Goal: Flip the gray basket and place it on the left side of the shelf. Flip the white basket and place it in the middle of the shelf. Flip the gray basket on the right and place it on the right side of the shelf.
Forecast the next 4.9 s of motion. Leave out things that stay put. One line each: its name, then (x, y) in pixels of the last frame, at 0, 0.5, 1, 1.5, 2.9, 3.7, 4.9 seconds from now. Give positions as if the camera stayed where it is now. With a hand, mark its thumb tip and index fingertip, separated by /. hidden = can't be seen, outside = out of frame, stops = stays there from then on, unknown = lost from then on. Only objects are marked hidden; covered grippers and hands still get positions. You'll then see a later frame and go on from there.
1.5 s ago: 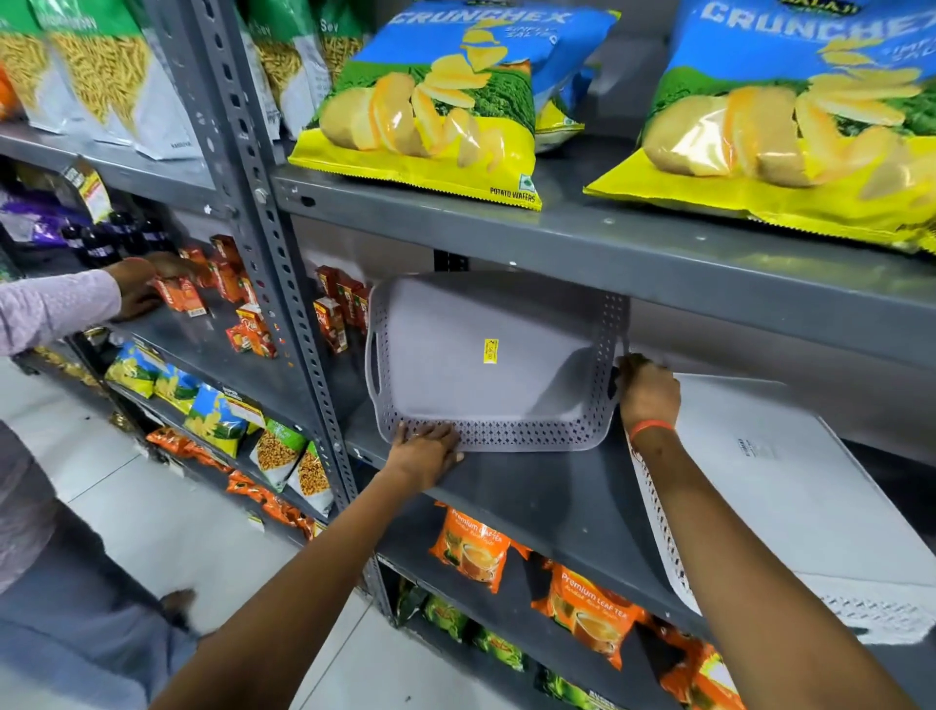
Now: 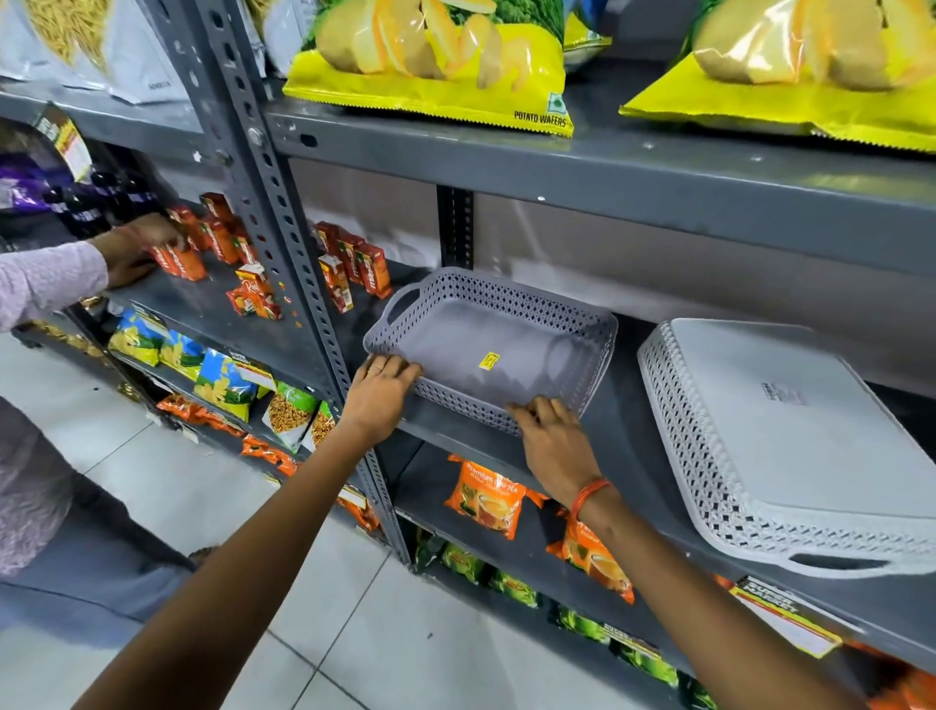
white perforated plastic basket: (797, 436) (797, 436) (810, 449) (796, 445) (811, 414) (765, 435) (742, 439)
left hand: (393, 391)/(418, 364) (415, 389)/(425, 369) (628, 402)/(627, 385) (873, 580)/(866, 578) (766, 449)/(703, 412) (621, 460)/(640, 457) (861, 526)/(848, 452)
right hand: (540, 442)/(516, 411) (525, 429)/(517, 408) (778, 431)/(779, 402) outside (841, 496)/(821, 465) (894, 533)/(865, 539) outside

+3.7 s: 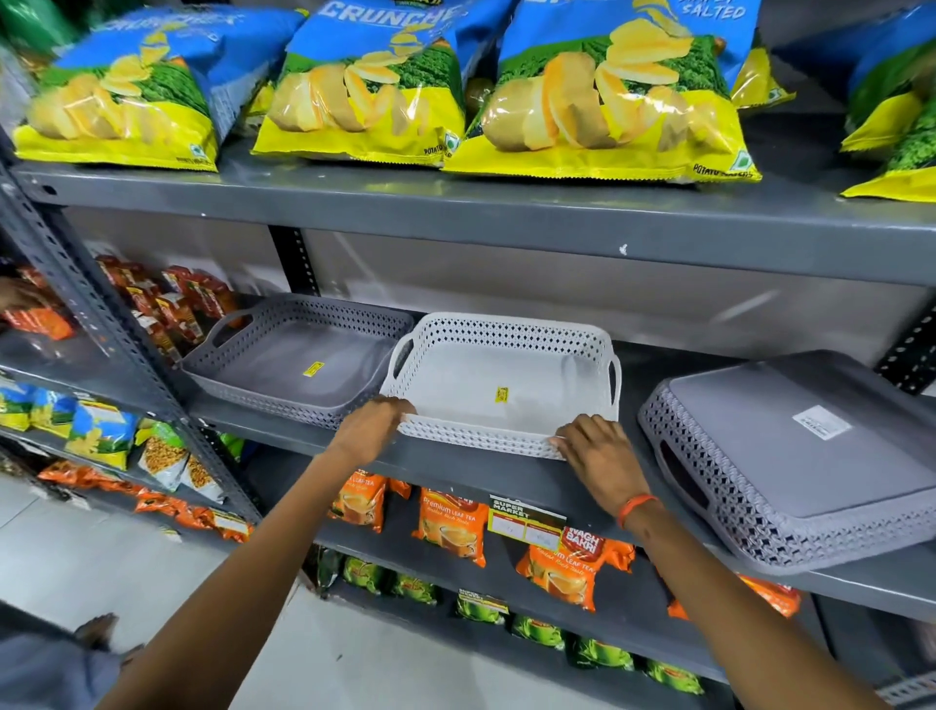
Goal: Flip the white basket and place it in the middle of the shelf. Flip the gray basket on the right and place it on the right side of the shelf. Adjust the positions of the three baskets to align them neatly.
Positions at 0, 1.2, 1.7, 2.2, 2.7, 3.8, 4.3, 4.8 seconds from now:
gray perforated plastic basket: (804, 454) (804, 454) (769, 443) (773, 417) (701, 367) (756, 416) (778, 446) (766, 447)
left hand: (388, 420)/(409, 417) (529, 431)/(527, 381) (684, 517)/(686, 489) (751, 488)/(743, 477) (714, 353)/(741, 372) (683, 465)/(663, 454) (673, 491)/(643, 472) (539, 407)/(532, 391)
right hand: (553, 433)/(565, 448) (586, 408)/(586, 409) (855, 457)/(865, 452) outside (786, 475)/(778, 428) (746, 498)/(748, 482) (725, 499)/(729, 509) (597, 401)/(619, 398)

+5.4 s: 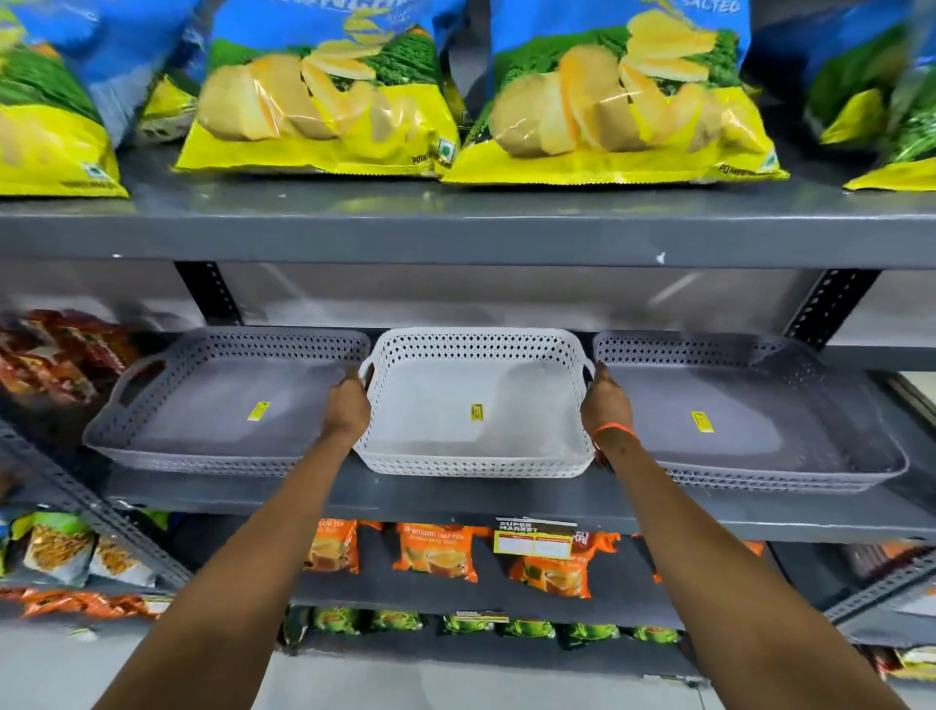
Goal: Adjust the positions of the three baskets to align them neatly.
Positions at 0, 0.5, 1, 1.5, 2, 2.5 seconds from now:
gray perforated plastic basket: (234, 403) (245, 384) (230, 412) stops
white perforated plastic basket: (475, 403) (478, 376) (478, 408) (479, 420) stops
gray perforated plastic basket: (737, 411) (717, 379) (730, 409) (746, 429) stops
left hand: (353, 390)/(350, 388) (360, 369)/(357, 351) (347, 406)/(350, 383) (347, 413)/(348, 383) (347, 416)/(348, 379) (364, 404)/(345, 375)
right hand: (605, 399)/(606, 366) (591, 363)/(591, 342) (604, 399)/(599, 373) (611, 415)/(611, 381) (609, 413)/(611, 382) (599, 405)/(612, 386)

